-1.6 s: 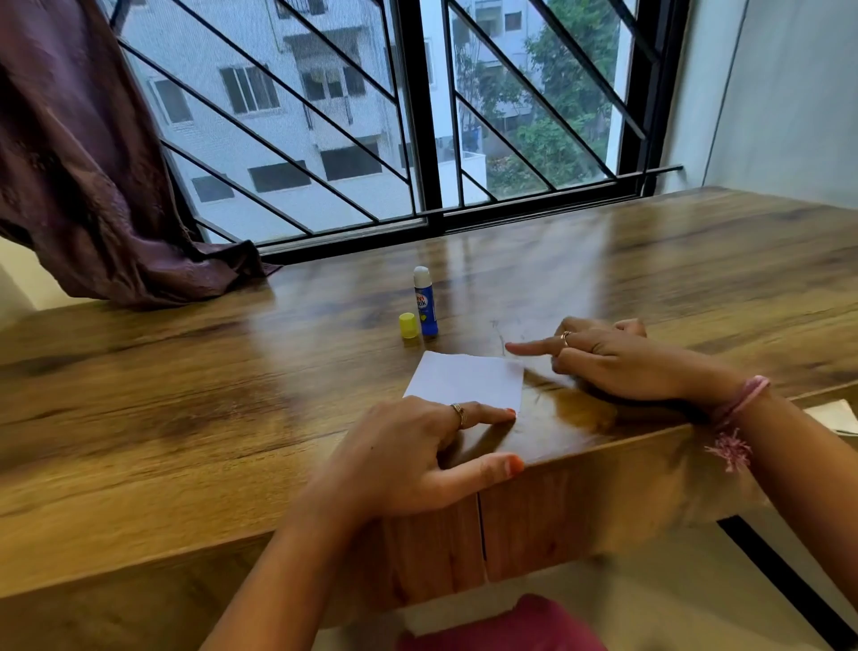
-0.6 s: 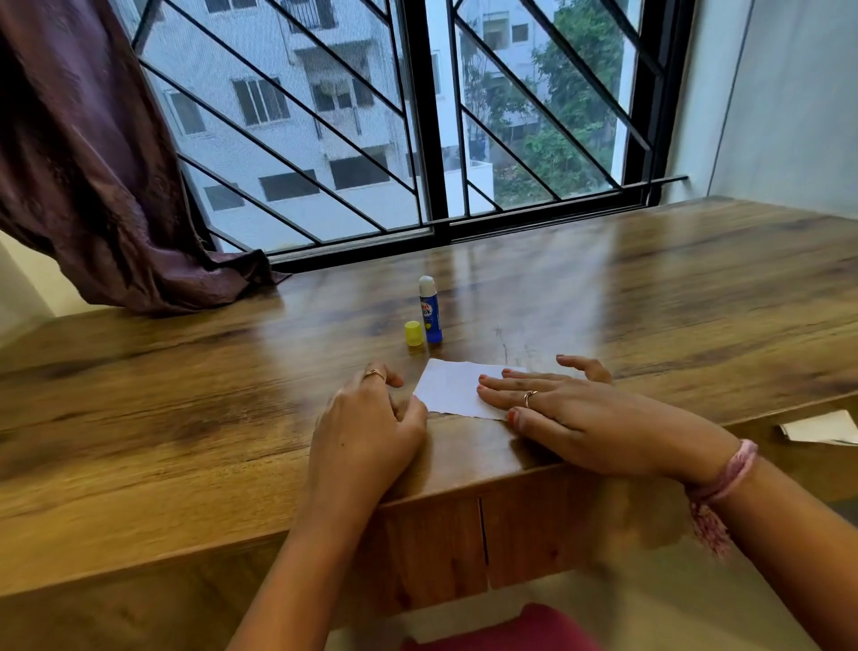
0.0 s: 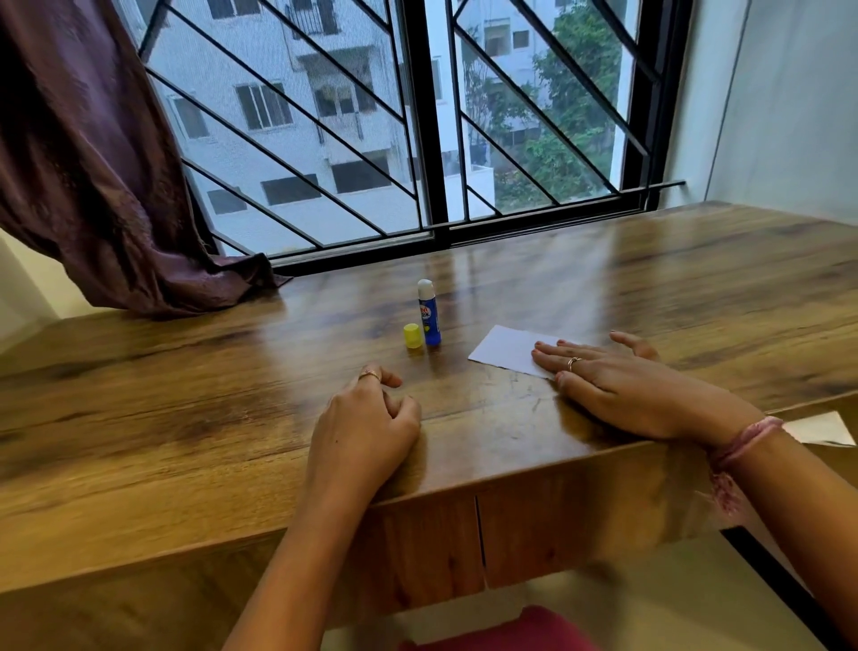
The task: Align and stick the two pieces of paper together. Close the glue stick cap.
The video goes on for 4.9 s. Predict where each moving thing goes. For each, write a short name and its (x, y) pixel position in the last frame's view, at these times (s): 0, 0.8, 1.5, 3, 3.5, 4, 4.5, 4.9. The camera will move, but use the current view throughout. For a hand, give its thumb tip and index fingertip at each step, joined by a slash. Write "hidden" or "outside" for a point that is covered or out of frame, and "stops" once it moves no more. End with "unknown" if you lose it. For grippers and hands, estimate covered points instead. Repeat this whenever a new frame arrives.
white paper piece: (519, 352) (565, 342) stops
blue glue stick: (429, 315) (429, 315) (429, 315) (453, 313) (456, 320) (456, 322) (456, 322) (460, 328)
left hand: (412, 392)/(403, 377) (420, 342)/(402, 332) (440, 317)/(429, 303) (443, 304)/(471, 295) (451, 304)/(477, 300) (452, 306)/(476, 302) (452, 308)/(475, 305) (458, 316)/(481, 311)
right hand: (555, 370)/(526, 350) (556, 366)/(530, 329) (559, 366)/(531, 327) (459, 356)/(439, 356) (440, 368)/(452, 356) (439, 368)/(453, 355) (438, 367)/(457, 351) (440, 372)/(452, 358)

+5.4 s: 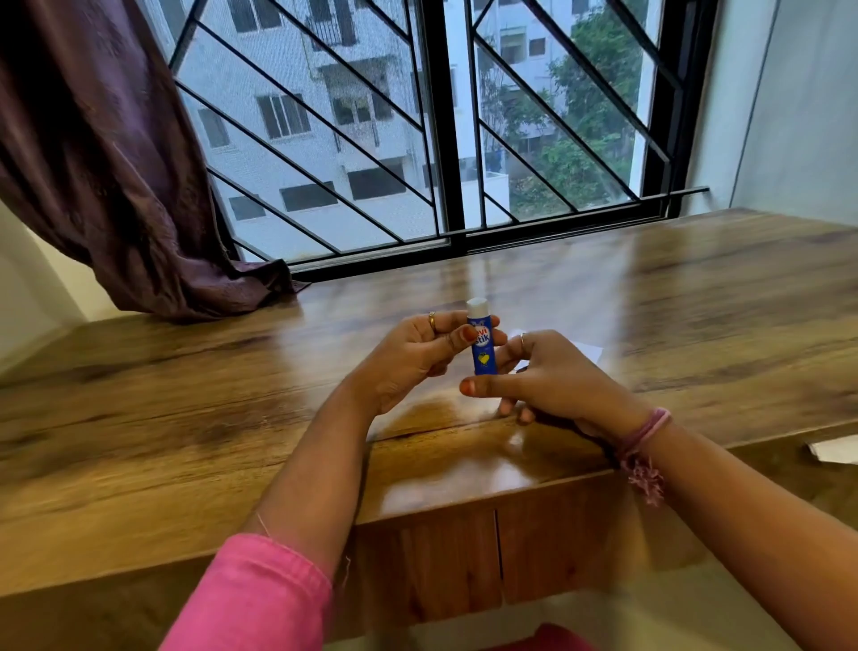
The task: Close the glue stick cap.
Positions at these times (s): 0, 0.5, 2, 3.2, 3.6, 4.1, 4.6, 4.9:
left hand: (476, 326)/(499, 322) (473, 323)/(497, 318) (475, 318)/(500, 316) (476, 323)/(497, 319) (472, 322)/(496, 318) (476, 328)/(494, 321) (431, 337)/(430, 309) (437, 332)/(439, 315)
right hand: (462, 388)/(476, 372) (460, 384)/(484, 373) (461, 382)/(485, 373) (457, 386)/(480, 369) (460, 380)/(470, 368) (462, 366)/(468, 342) (467, 382)/(476, 366) (466, 380)/(476, 366)

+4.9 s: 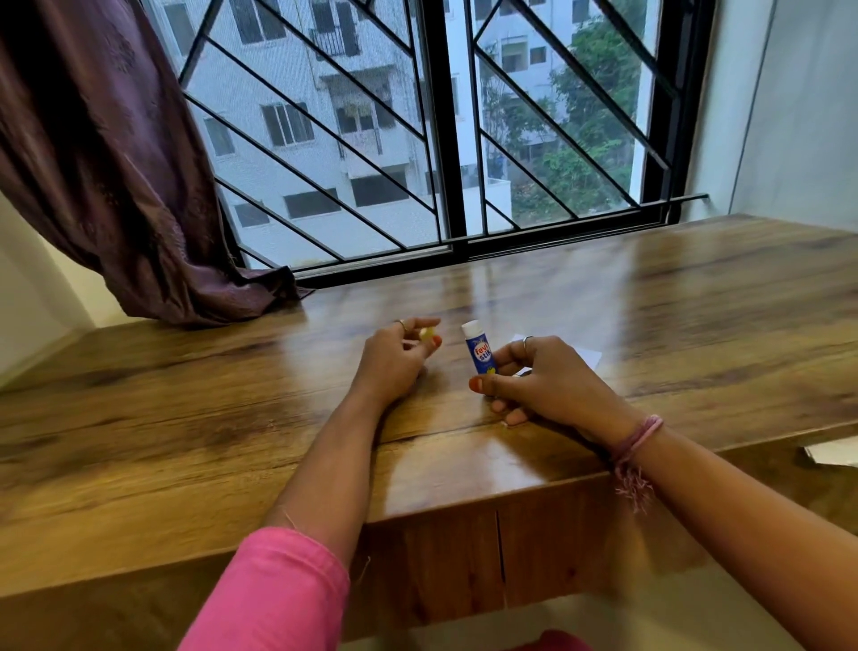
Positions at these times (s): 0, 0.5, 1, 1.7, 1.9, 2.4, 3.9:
white paper piece: (587, 357) (587, 357) (587, 357) (587, 357) (587, 357) (587, 357) (507, 358)
blue glue stick: (481, 356) (476, 353) (476, 352) (475, 370) (476, 369) (485, 363) (432, 331)
yellow glue stick cap: (428, 334) (453, 312) (459, 312) (471, 325) (473, 325) (484, 323) (427, 302)
left hand: (439, 337)/(441, 320) (452, 315)/(450, 311) (462, 329)/(460, 307) (474, 343)/(472, 330) (471, 340)/(473, 328) (485, 382)/(491, 364) (443, 357)/(428, 332)
right hand: (467, 384)/(477, 371) (464, 383)/(474, 366) (460, 390)/(476, 339) (466, 414)/(463, 304) (469, 412)/(463, 309) (474, 406)/(477, 304) (533, 383)/(515, 345)

